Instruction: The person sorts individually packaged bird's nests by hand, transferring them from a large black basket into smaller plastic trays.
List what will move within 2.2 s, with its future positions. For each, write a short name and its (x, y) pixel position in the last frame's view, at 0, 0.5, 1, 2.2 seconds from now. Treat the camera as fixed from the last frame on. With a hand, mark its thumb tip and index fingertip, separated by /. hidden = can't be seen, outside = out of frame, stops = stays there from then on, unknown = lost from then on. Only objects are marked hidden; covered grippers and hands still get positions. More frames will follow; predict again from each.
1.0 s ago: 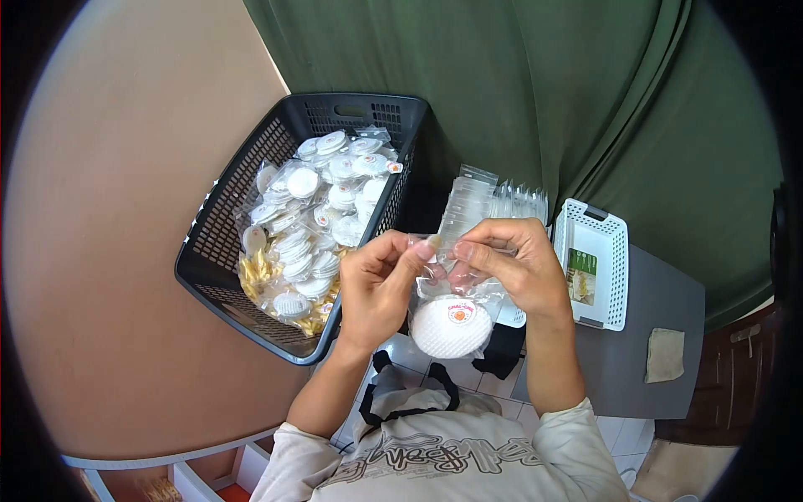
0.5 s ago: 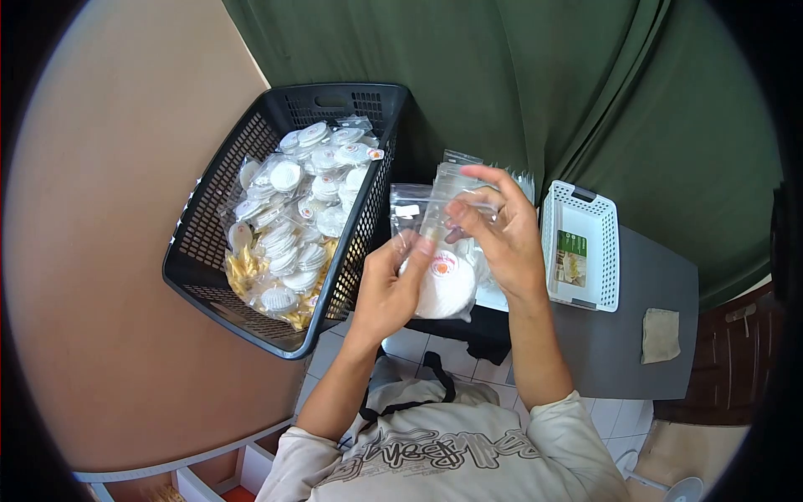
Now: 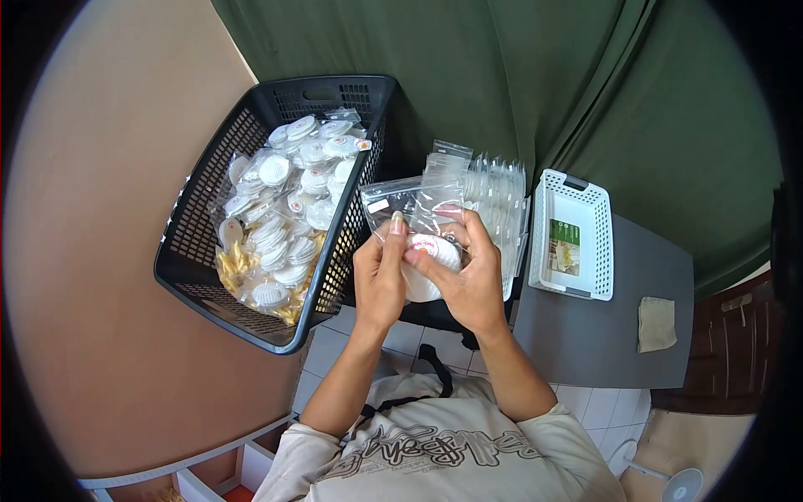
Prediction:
white bird's nest in clear zip bag: (422, 248) (446, 323) (498, 277) (482, 285)
left hand: (396, 223)/(416, 240) (446, 311)/(444, 306) (476, 293)/(473, 277) (499, 325)/(493, 313)
right hand: (412, 251)/(434, 216) (478, 294)/(473, 278) (524, 276)/(519, 270) (495, 277)/(498, 271)

